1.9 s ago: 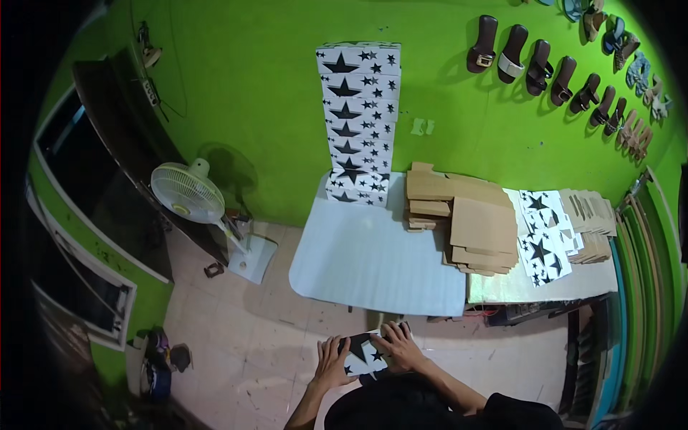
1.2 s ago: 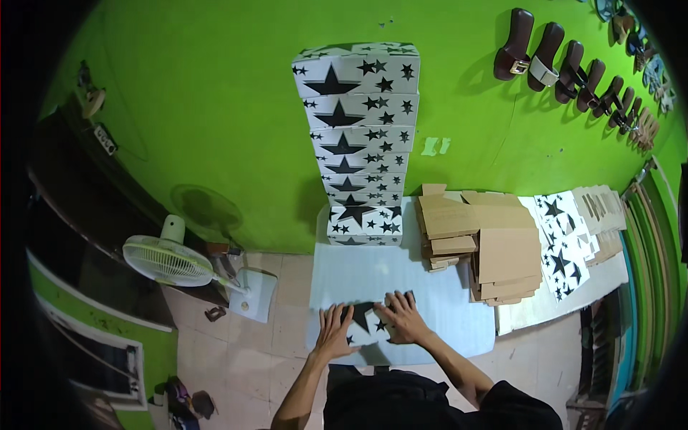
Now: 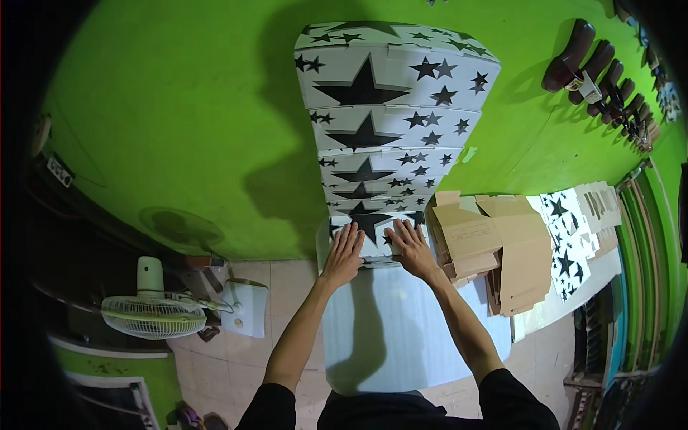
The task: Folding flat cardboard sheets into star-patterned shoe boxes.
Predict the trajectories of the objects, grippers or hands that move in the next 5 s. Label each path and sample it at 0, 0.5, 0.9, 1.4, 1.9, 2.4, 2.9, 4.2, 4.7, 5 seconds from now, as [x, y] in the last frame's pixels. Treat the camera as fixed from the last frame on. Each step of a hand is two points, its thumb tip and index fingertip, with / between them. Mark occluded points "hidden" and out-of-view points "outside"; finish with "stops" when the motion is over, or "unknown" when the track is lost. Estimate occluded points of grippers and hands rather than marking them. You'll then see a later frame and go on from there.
left hand: [362, 262]/[363, 231] [372, 291]/[363, 256] [402, 369]/[381, 345] [424, 405]/[402, 390] [463, 416]/[447, 404] [551, 364]/[553, 345] [566, 335]/[564, 318] [576, 286]/[578, 278] [582, 300]/[586, 291] [579, 303]/[584, 292]
right hand: [395, 258]/[389, 229] [396, 299]/[398, 262] [415, 366]/[417, 340] [438, 390]/[445, 367] [490, 395]/[506, 375] [559, 361]/[572, 343] [580, 329]/[588, 312] [592, 273]/[591, 258] [584, 259]/[582, 252] [586, 255]/[583, 253]

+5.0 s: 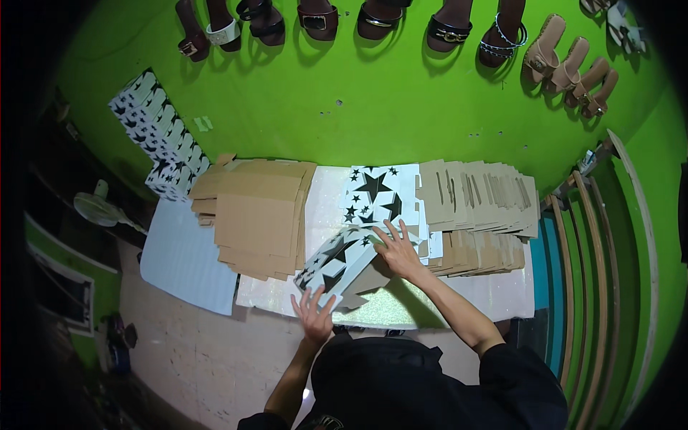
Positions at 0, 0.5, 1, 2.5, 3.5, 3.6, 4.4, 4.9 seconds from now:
white shoe box with black stars: [342, 267] [352, 259] [349, 267] [340, 282] [350, 282] stops
left hand: [325, 310]/[335, 298] [319, 279]/[303, 257] [298, 279]/[295, 278] [273, 296]/[268, 295] [304, 299]/[300, 299] [303, 298]/[300, 299] [300, 300]/[295, 302] [312, 311]/[302, 296]
right hand: [382, 253]/[379, 248] [379, 277]/[385, 277] [382, 266]/[386, 267] [403, 301]/[411, 299] [394, 305]/[397, 305] [393, 306]/[396, 306] [373, 308]/[387, 308] [368, 320]/[390, 304]

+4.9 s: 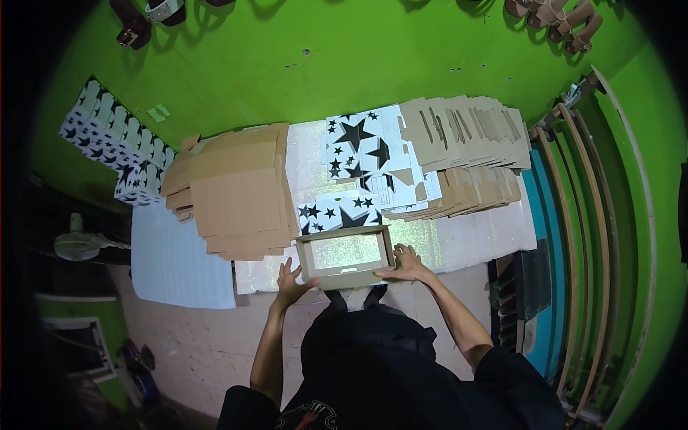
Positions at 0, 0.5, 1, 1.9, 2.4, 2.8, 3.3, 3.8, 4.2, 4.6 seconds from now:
left hand: [317, 281]/[303, 266] [325, 281]/[303, 264] [296, 250]/[286, 234] [304, 266]/[305, 257] [313, 253]/[303, 236] [315, 257]/[305, 240] [289, 280]/[274, 270] [311, 280]/[303, 265] [329, 282]/[321, 270] [318, 281]/[315, 267]
right hand: [377, 277]/[394, 255] [372, 276]/[393, 250] [379, 236]/[383, 220] [390, 248]/[383, 236] [374, 241]/[376, 221] [375, 242]/[377, 222] [403, 250]/[418, 239] [380, 266]/[387, 252] [370, 267]/[375, 255] [373, 269]/[375, 253]

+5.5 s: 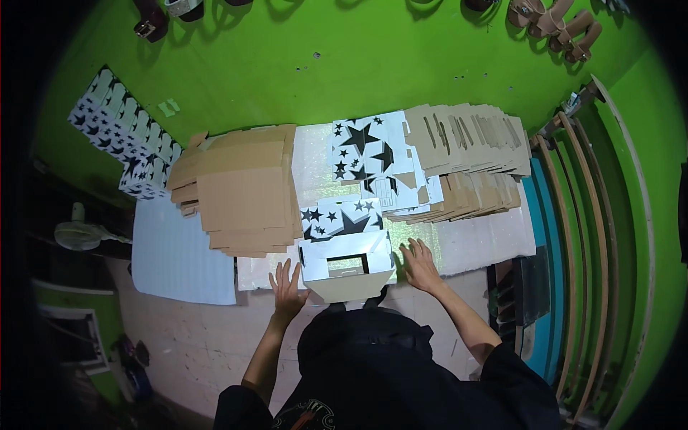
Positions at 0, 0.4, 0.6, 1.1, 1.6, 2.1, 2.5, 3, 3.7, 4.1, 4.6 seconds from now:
white shoe box with black stars: [344, 243] [345, 241] [344, 240] [344, 241] [343, 242] [345, 238] [341, 239] [345, 239] [348, 216] [347, 231] [350, 252]
left hand: [309, 292]/[299, 264] [317, 279]/[306, 263] [318, 275]/[315, 258] [334, 284]/[328, 262] [336, 290]/[325, 250] [335, 280]/[333, 235] [319, 288]/[320, 238] [303, 235]/[292, 241] [310, 249]/[300, 251] [312, 262]/[299, 236] [310, 243]/[302, 238]
right hand: [404, 271]/[402, 250] [385, 269]/[393, 250] [381, 264]/[385, 246] [371, 272]/[364, 257] [371, 285]/[362, 243] [372, 273]/[362, 230] [378, 274]/[370, 227] [374, 226]/[394, 223] [388, 238]/[401, 236] [385, 254]/[390, 223] [379, 231]/[391, 229]

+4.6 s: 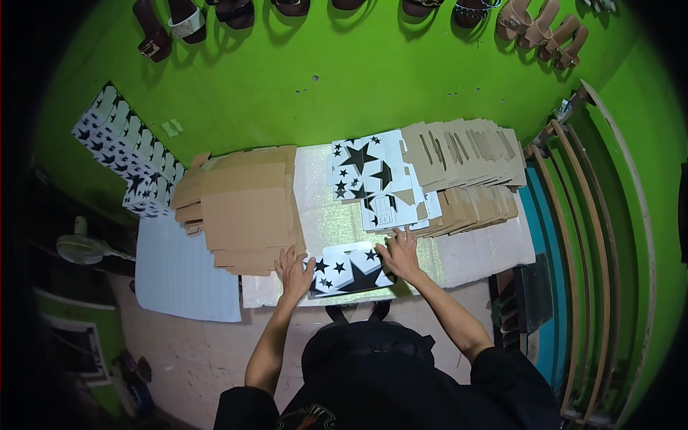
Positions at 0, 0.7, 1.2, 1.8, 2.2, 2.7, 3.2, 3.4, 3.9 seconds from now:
white shoe box with black stars: [350, 270] [351, 286] stops
left hand: [312, 262]/[303, 257] [325, 283]/[318, 264] [322, 256]/[322, 253] [318, 278]/[291, 259] [304, 287]/[290, 267] [338, 276]/[328, 254] [326, 276]/[315, 253] stops
right hand: [378, 248]/[390, 245] [379, 270]/[382, 251] [372, 249]/[374, 247] [385, 273]/[393, 250] [398, 268]/[398, 251] [359, 269]/[361, 247] [367, 267]/[372, 242] [367, 268]/[372, 242] [360, 272]/[354, 254]

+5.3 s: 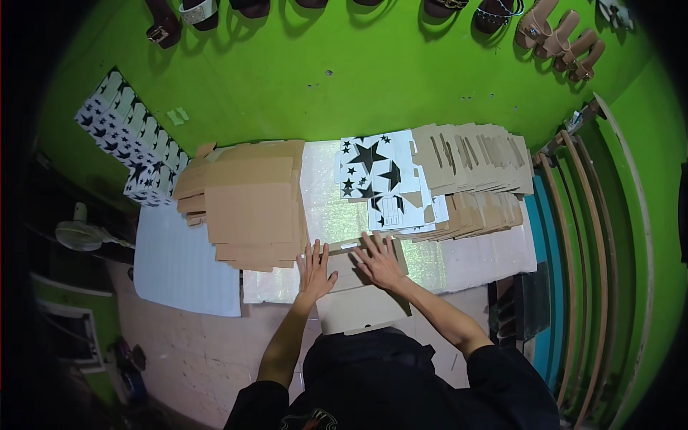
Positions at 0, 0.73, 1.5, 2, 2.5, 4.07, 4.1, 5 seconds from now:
left hand: [336, 273]/[325, 244] [300, 308]/[299, 284] [312, 273]/[307, 251] [311, 269]/[308, 255] [304, 305]/[299, 280] [342, 267]/[334, 250] [343, 268]/[334, 250] [342, 273]/[335, 254]
right hand: [360, 265]/[358, 246] [419, 280]/[412, 253] [392, 251]/[389, 231] [392, 253]/[393, 240] [417, 284]/[408, 264] [360, 258]/[370, 243] [360, 258]/[370, 243] [358, 259]/[361, 243]

